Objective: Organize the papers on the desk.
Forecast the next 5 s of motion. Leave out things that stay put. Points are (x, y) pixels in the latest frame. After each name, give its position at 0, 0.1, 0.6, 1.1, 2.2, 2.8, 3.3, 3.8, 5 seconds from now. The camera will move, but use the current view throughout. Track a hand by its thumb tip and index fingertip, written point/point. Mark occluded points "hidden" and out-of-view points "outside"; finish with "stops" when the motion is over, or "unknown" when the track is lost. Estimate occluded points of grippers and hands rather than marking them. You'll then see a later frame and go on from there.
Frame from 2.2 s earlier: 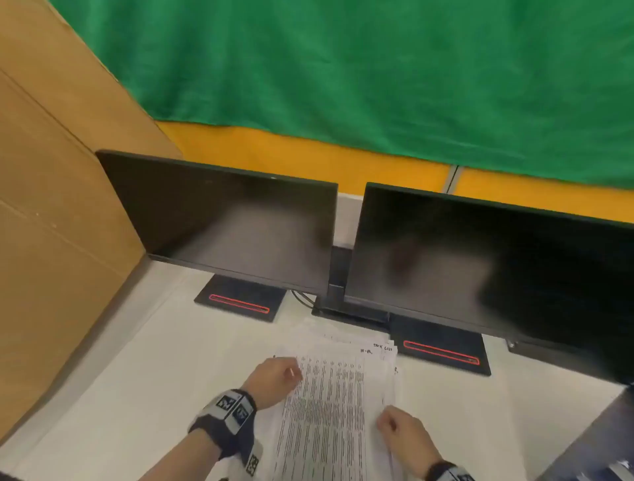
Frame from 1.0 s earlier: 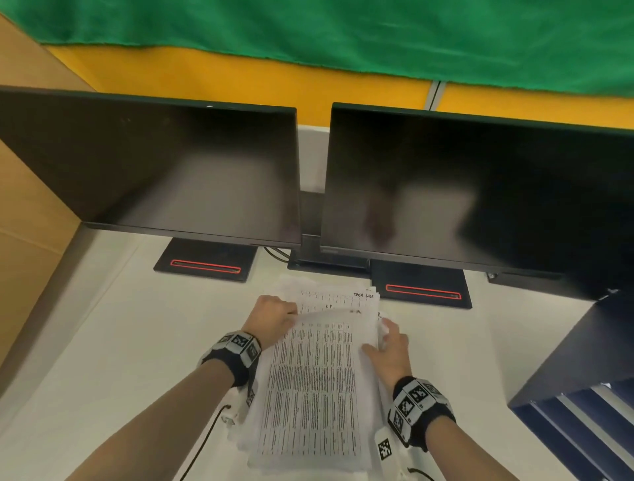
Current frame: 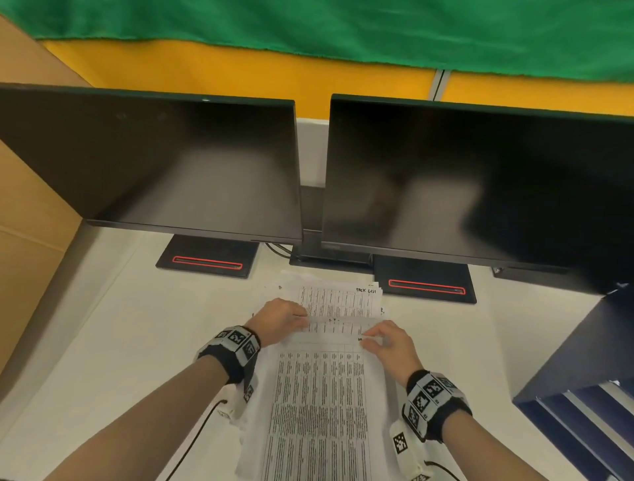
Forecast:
stack of printed papers: (319, 389) (320, 388) (325, 385) (332, 389) (331, 399) (328, 384) (326, 384) (329, 385) (331, 387)
printed sheet: hidden hidden hidden (324, 303) (268, 263) (328, 387) (332, 390) (335, 392) (336, 395)
left hand: (307, 321)/(302, 326) (311, 310)/(309, 314) (303, 290)/(299, 290) (303, 310)/(308, 316) (197, 215)/(212, 209) (283, 318)/(289, 318) (280, 298)/(289, 287) (300, 312)/(303, 314) (277, 297)/(288, 281)
right hand: (362, 342)/(364, 340) (362, 338)/(362, 336) (375, 334)/(373, 333) (374, 335)/(373, 333) (378, 345)/(376, 338) (383, 327)/(375, 334) (374, 340)/(369, 330) stops

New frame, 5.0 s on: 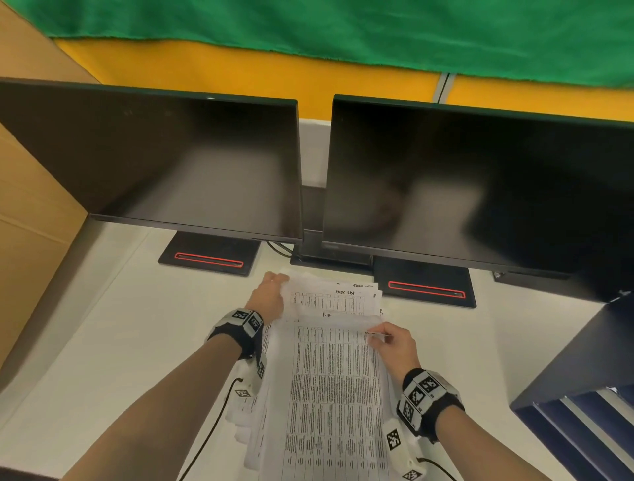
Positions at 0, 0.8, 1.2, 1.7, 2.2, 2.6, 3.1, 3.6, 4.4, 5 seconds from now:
printed sheet: hidden hidden (317, 300) (313, 294) (260, 250) (317, 389) (320, 407) (320, 407) (324, 404) (322, 402)
left hand: (277, 296)/(288, 280) (293, 304)/(298, 311) (276, 297)/(286, 278) (278, 282)/(279, 282) (192, 185)/(190, 201) (291, 316)/(287, 318) (278, 289)/(286, 286) (292, 295)/(289, 288) (294, 294)/(306, 280) (288, 289)/(292, 290)
right hand: (370, 338)/(366, 334) (372, 340)/(367, 336) (374, 337)/(369, 332) (372, 340)/(374, 342) (373, 335)/(374, 339) (372, 328)/(370, 340) (369, 356)/(361, 348) (367, 348)/(364, 342) (375, 345)/(368, 340) (372, 343)/(368, 345)

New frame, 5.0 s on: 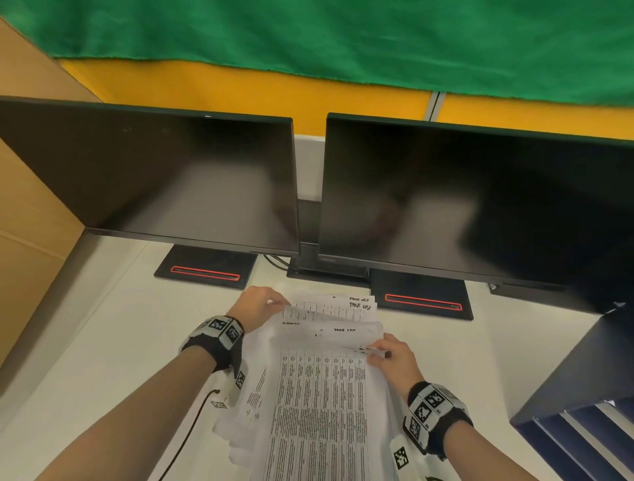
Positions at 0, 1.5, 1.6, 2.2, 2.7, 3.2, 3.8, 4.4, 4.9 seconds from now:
printed sheet: hidden hidden hidden hidden hidden hidden (305, 308) (262, 250) (329, 405)
left hand: (284, 302)/(288, 304) (294, 325)/(298, 332) (291, 314)/(293, 323) (273, 314)/(278, 311) (290, 291)/(293, 307) (320, 323)/(313, 331) (267, 304)/(265, 306) (198, 194)/(207, 200) (292, 334)/(291, 327)
right hand: (369, 356)/(365, 358) (371, 356)/(365, 350) (373, 359)/(366, 350) (373, 365)/(365, 357) (359, 358)/(346, 354) (361, 350)/(353, 347) (366, 348)/(363, 345) (367, 351)/(367, 347) (369, 341)/(358, 350)

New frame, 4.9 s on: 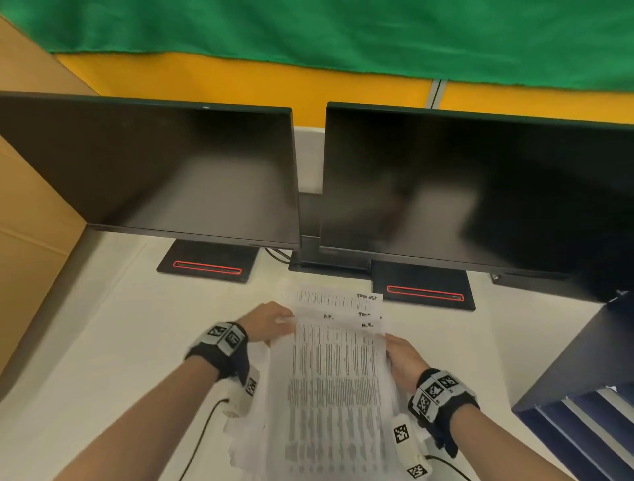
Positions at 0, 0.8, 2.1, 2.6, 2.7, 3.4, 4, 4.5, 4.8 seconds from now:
stack of printed papers: (322, 395) (322, 386) (325, 387) (323, 383) (323, 382) (324, 385) (317, 385) (331, 387) (331, 383)
printed sheet: (332, 395) (334, 393) (336, 393) (335, 392) (335, 391) (336, 395) (330, 392) (343, 397) (347, 397)
left hand: (295, 326)/(293, 319) (298, 295)/(297, 294) (288, 318)/(293, 302) (291, 295)/(286, 300) (288, 293)/(295, 292) (258, 307)/(266, 302) (291, 302)/(292, 309) (314, 280)/(310, 289) (317, 297)/(326, 285)
right hand: (371, 332)/(361, 341) (369, 359)/(354, 352) (367, 349)/(357, 342) (366, 349)/(360, 347) (366, 347)/(361, 339) (364, 358)/(356, 351) (358, 348)/(350, 341) (376, 356)/(371, 350) (381, 357)/(378, 352)

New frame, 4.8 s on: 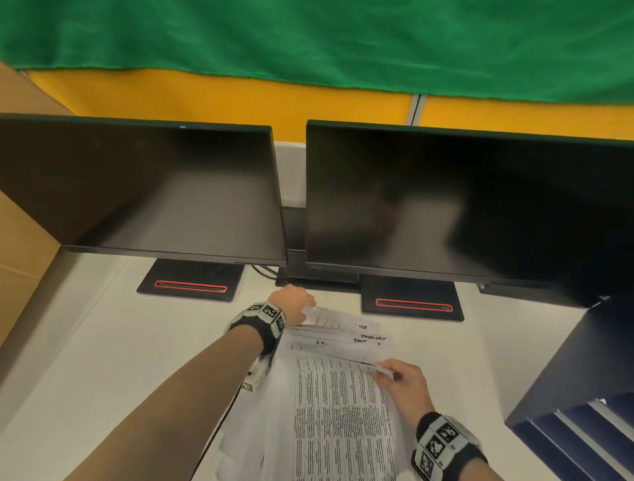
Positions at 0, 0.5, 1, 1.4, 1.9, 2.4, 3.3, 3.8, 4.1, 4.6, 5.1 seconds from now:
stack of printed papers: (322, 405) (317, 406) (315, 415) (329, 457) (312, 412) (314, 413) (312, 409) (315, 414) (315, 417) (313, 419) (315, 407)
printed sheet: (339, 419) (333, 415) (330, 416) (338, 460) hidden hidden hidden hidden hidden hidden hidden
printed sheet: (335, 319) (304, 317) (289, 285) (278, 333) (318, 416) (327, 419) (326, 415) (329, 419) (330, 419) (326, 422) (329, 410)
left hand: (305, 314)/(314, 301) (281, 303)/(274, 305) (238, 239)/(245, 239) (217, 255)/(208, 271) (280, 334)/(273, 351) (259, 325)/(262, 317) (259, 321)/(259, 316) (274, 330)/(270, 339) (283, 358)/(284, 365) (240, 344)/(251, 333) (235, 294)/(240, 294)
right hand: (372, 374)/(369, 369) (364, 368)/(360, 364) (361, 361)/(360, 365) (366, 357)/(356, 362) (358, 364)/(351, 366) (360, 375)/(348, 367) (356, 369)/(345, 360) (359, 369)/(350, 363) (356, 368)/(351, 361) (352, 371)/(347, 362) (358, 351)/(361, 342)

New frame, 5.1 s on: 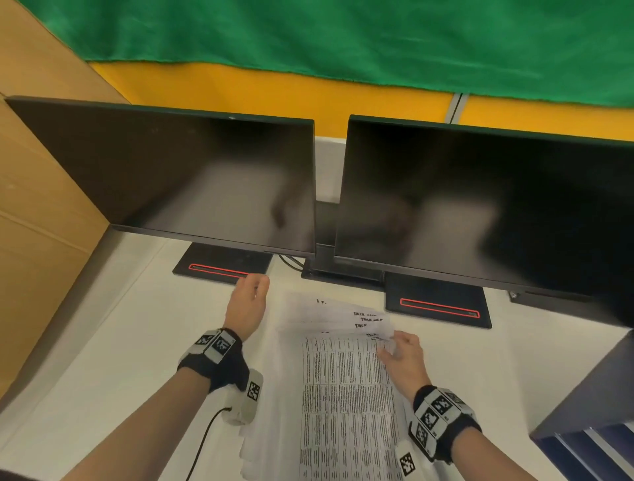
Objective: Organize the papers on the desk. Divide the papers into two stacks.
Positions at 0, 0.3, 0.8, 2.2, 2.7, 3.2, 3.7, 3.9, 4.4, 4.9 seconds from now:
stack of printed papers: (335, 397) (337, 460) (337, 460) (338, 409) (336, 416) (356, 428) (352, 427) (350, 429) (340, 426) (340, 424)
thin stack of printed papers: hidden (341, 338) (336, 279) (201, 376) (164, 388) (171, 381) stops
left hand: (265, 281)/(268, 282) (306, 292)/(296, 274) (301, 275)/(290, 262) (157, 385)/(157, 372) (251, 330)/(246, 312) (293, 356)/(296, 346) (302, 357)/(302, 357) (305, 367)/(304, 365) (289, 354)/(294, 344) (304, 337)/(300, 336)
right hand: (379, 348)/(383, 340) (400, 302)/(395, 288) (360, 269)/(370, 256) (379, 355)/(393, 339) (384, 365)/(392, 356) (429, 383)/(415, 371) (387, 371)/(384, 367) (386, 367)/(382, 364) (377, 378)/(372, 373) (378, 373)/(375, 369)

